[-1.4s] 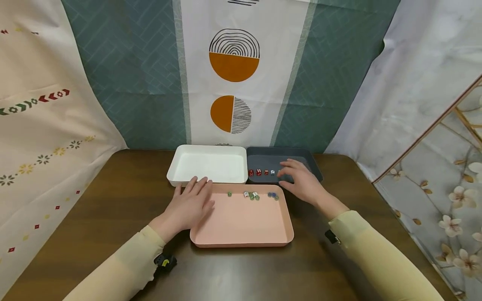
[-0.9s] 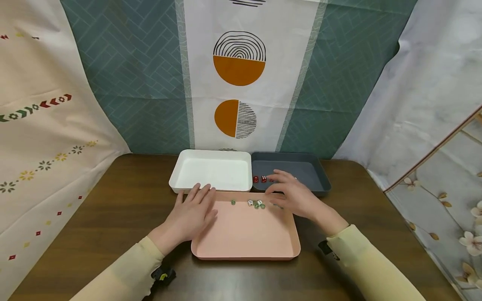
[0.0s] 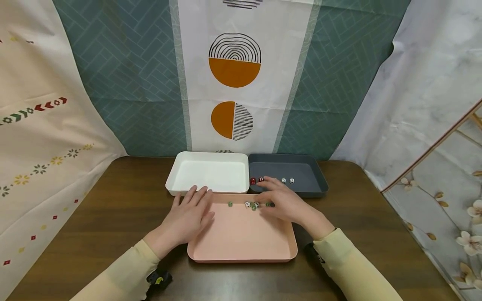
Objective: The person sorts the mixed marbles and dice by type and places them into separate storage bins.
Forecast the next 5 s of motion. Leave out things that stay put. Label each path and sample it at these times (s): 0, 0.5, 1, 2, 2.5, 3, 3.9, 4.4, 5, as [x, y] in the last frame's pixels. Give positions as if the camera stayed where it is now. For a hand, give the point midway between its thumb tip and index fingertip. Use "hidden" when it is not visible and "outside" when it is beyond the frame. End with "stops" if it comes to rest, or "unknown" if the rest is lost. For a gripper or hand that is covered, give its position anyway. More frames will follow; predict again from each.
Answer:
small white die: [258, 205] [258, 206] [259, 208] [258, 209] [269, 204] [283, 196] [304, 181] [302, 181] [300, 180]
right hand: [255, 207] [257, 209] [258, 212] [256, 211] [267, 207] [282, 198] [302, 182] stops

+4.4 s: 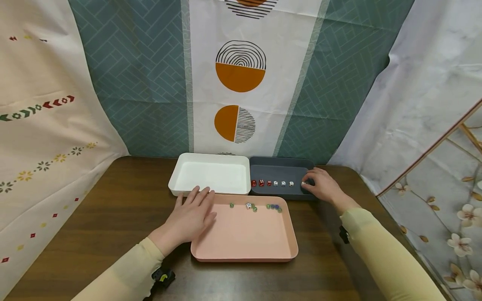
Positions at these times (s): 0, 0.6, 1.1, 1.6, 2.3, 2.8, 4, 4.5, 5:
right hand: [301, 185] [298, 185] [298, 186] [298, 184] [289, 184] [279, 188] [262, 201] [254, 206] [251, 207]

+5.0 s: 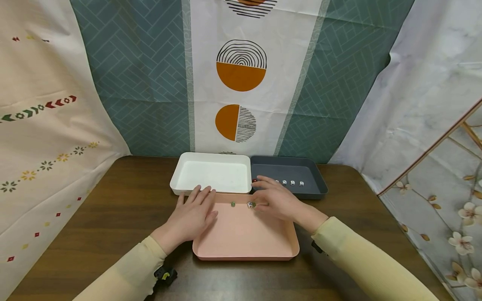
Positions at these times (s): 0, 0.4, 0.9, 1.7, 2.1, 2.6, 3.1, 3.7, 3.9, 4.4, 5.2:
white die with dark pips: [250, 204] [250, 204] [250, 205] [251, 208] [252, 209] [258, 204] [276, 195] [293, 188] [297, 186] [305, 183] [308, 183]
right hand: [252, 206] [250, 206] [249, 208] [250, 211] [252, 211] [257, 207] [275, 199] [292, 190] [295, 189] [303, 185] [308, 184]

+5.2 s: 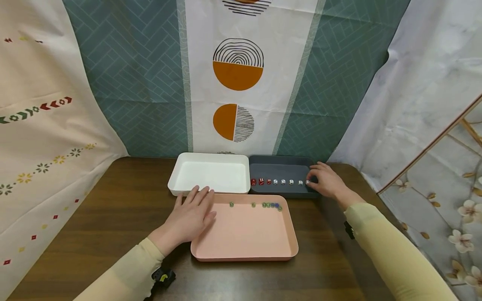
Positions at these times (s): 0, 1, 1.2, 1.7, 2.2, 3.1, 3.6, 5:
right hand: [306, 183] [307, 184] [306, 184] [307, 184] [305, 183] [292, 185] [278, 192] [279, 204]

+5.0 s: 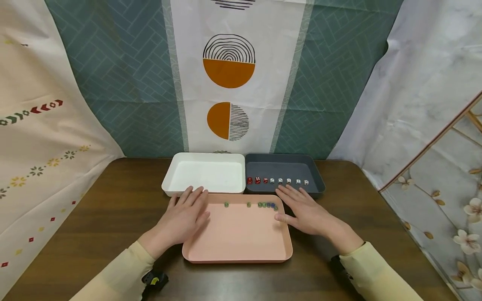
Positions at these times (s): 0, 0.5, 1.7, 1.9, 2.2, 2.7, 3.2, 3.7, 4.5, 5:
left hand: [205, 204] [205, 204] [220, 210] [222, 211] [222, 211] [225, 210] [227, 208] [227, 206] [226, 203] [226, 201]

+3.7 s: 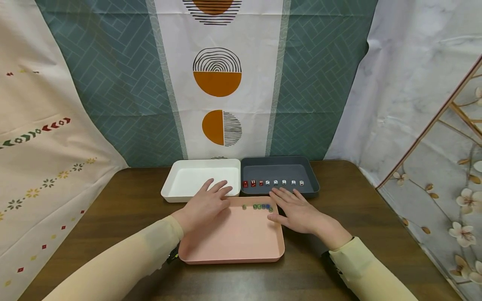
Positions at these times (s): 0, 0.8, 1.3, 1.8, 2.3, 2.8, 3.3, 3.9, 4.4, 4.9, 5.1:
green glass marble: hidden hidden hidden hidden [213, 194] [215, 184] [213, 182] [217, 181] [220, 182] stops
left hand: [222, 209] [220, 206] [220, 204] [217, 204] [212, 196] [213, 186] [211, 184] [215, 184] [217, 184] stops

